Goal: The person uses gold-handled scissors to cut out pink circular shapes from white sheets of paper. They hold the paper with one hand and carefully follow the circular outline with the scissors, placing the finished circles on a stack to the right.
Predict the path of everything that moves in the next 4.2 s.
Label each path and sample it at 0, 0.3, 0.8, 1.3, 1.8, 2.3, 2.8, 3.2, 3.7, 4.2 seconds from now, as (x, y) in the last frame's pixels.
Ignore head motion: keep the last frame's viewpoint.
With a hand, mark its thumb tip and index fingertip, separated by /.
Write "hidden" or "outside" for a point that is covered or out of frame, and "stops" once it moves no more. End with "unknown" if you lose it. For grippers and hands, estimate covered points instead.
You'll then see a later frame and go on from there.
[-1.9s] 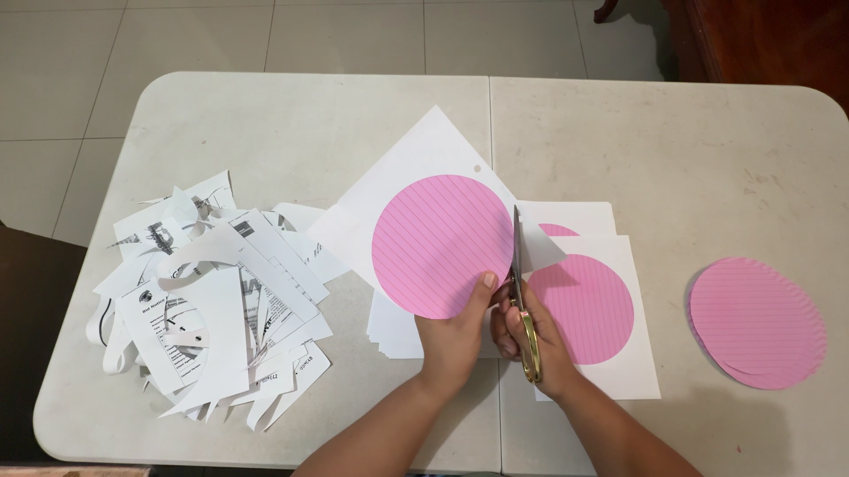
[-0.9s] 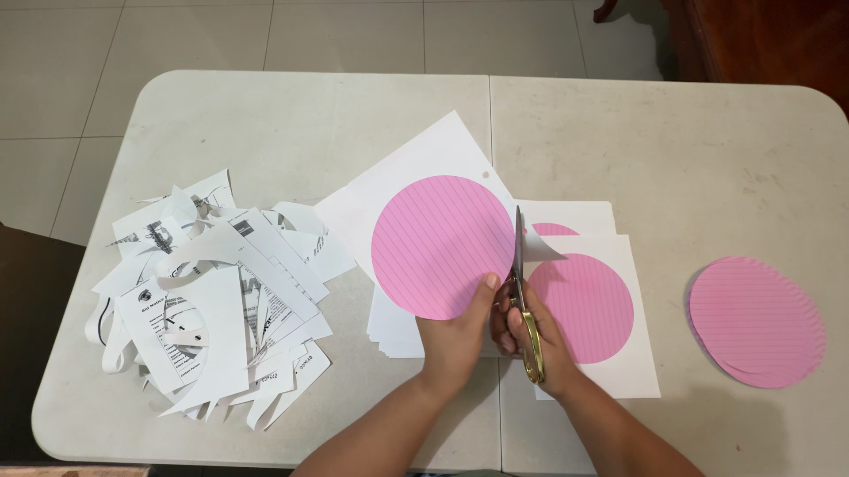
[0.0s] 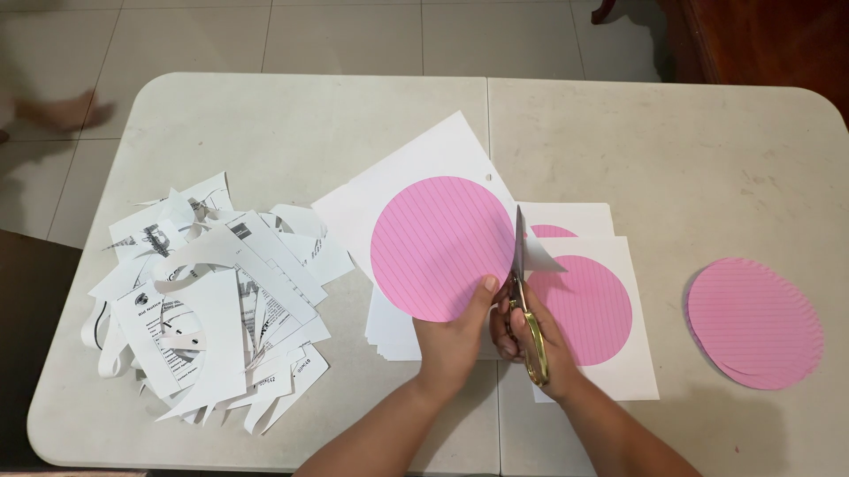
white sheet with pink lined circle: (442, 249) (440, 250) (439, 249) (438, 247) (436, 248) (434, 247) (421, 246) (432, 249) (433, 249) (426, 249)
left hand: (489, 280)/(482, 274) (486, 280)/(482, 274) (488, 279)/(482, 271) (484, 277)/(479, 267) (483, 276)/(478, 268) (482, 276)/(475, 266) (471, 269)/(470, 261) (482, 277)/(481, 275) (482, 278)/(476, 269) (477, 275)/(472, 266)
right hand: (515, 307)/(502, 313) (512, 309)/(501, 313) (508, 309)/(493, 305) (510, 308)/(498, 312) (507, 309)/(497, 313) (503, 308)/(483, 299) (493, 312)/(484, 310) (503, 313)/(492, 317) (507, 312)/(489, 312) (499, 315)/(482, 305)

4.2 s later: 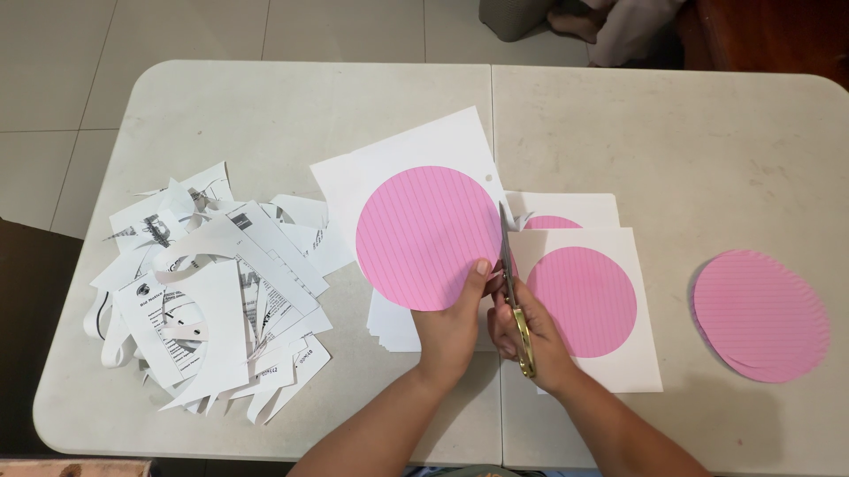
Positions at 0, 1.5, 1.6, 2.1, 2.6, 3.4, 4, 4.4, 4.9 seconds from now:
left hand: (480, 264)/(475, 256) (479, 263)/(475, 254) (479, 260)/(477, 253) (491, 271)/(491, 270) (488, 271)/(485, 265) (482, 265)/(478, 260) stops
right hand: (502, 305)/(484, 295) (500, 306)/(483, 286) (502, 309)/(485, 286) (515, 302)/(500, 308) (510, 303)/(493, 301) (512, 307)/(499, 311) (511, 304)/(494, 304) (502, 310)/(483, 284) (501, 312)/(487, 311)

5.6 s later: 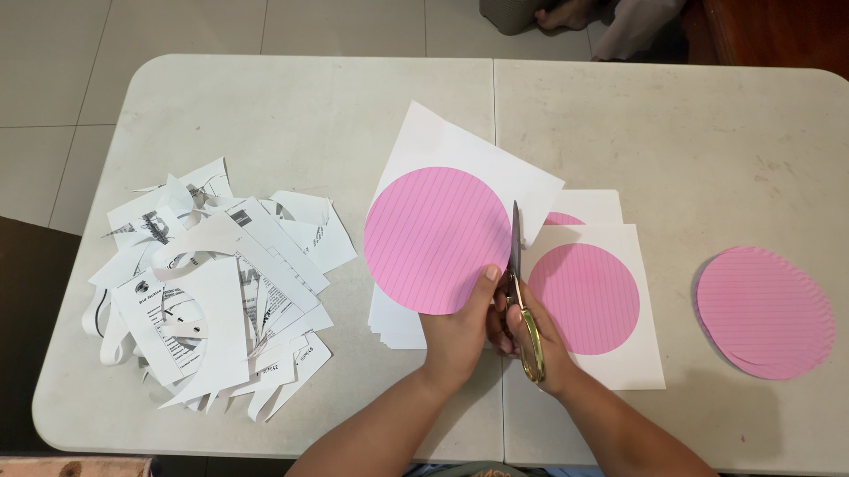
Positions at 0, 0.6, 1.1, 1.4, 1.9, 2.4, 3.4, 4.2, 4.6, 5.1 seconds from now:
left hand: (492, 271)/(492, 280) (483, 270)/(481, 260) (487, 263)/(485, 260) (492, 269)/(493, 278) (492, 270)/(494, 289) (483, 265)/(482, 257) (483, 264)/(482, 258) (490, 268)/(489, 264) (484, 267)/(479, 255) (481, 263)/(481, 261)
right hand: (514, 303)/(497, 310) (509, 307)/(489, 301) (515, 307)/(495, 311) (515, 304)/(497, 310) (512, 302)/(495, 308) (508, 304)/(488, 281) (504, 307)/(492, 274) (512, 301)/(493, 304) (510, 302)/(494, 308) (508, 306)/(485, 306)

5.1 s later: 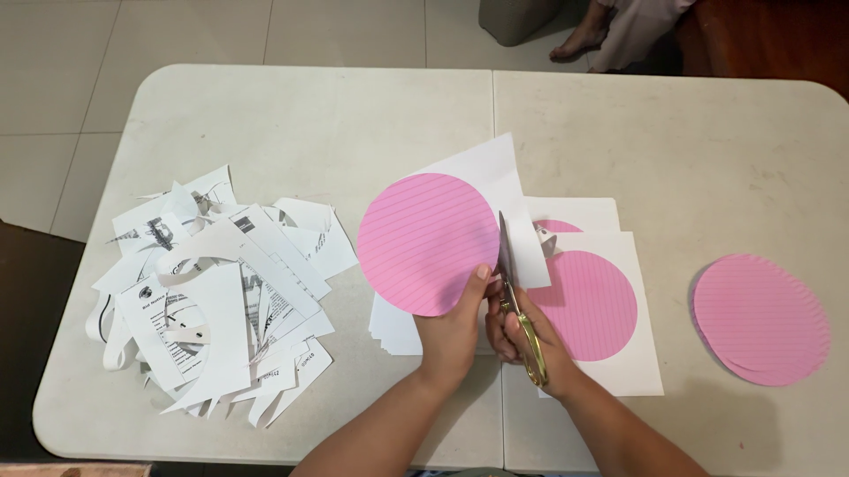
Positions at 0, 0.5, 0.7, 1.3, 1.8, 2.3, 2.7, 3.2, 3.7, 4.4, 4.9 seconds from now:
white sheet with pink lined circle: (428, 244) (439, 240) (442, 238) (441, 236) (436, 228) (438, 236) (440, 236) (434, 236) (439, 236) (437, 230) (442, 237)
left hand: (482, 268)/(482, 266) (487, 267)/(482, 258) (489, 269)/(486, 260) (488, 268)/(485, 258) (478, 261)/(473, 249) (490, 272)/(491, 270) (493, 273)/(494, 272) (484, 268)/(485, 259) (491, 272)/(493, 272) (484, 270)/(483, 260) (491, 274)/(493, 275)
right hand: (509, 311)/(486, 311) (514, 304)/(490, 286) (514, 299)/(494, 298) (509, 299)/(492, 301) (504, 301)/(489, 301) (510, 301)/(492, 306) (510, 299)/(493, 305) (503, 305)/(482, 287) (512, 306)/(496, 312) (507, 304)/(482, 297) (515, 300)/(499, 309)

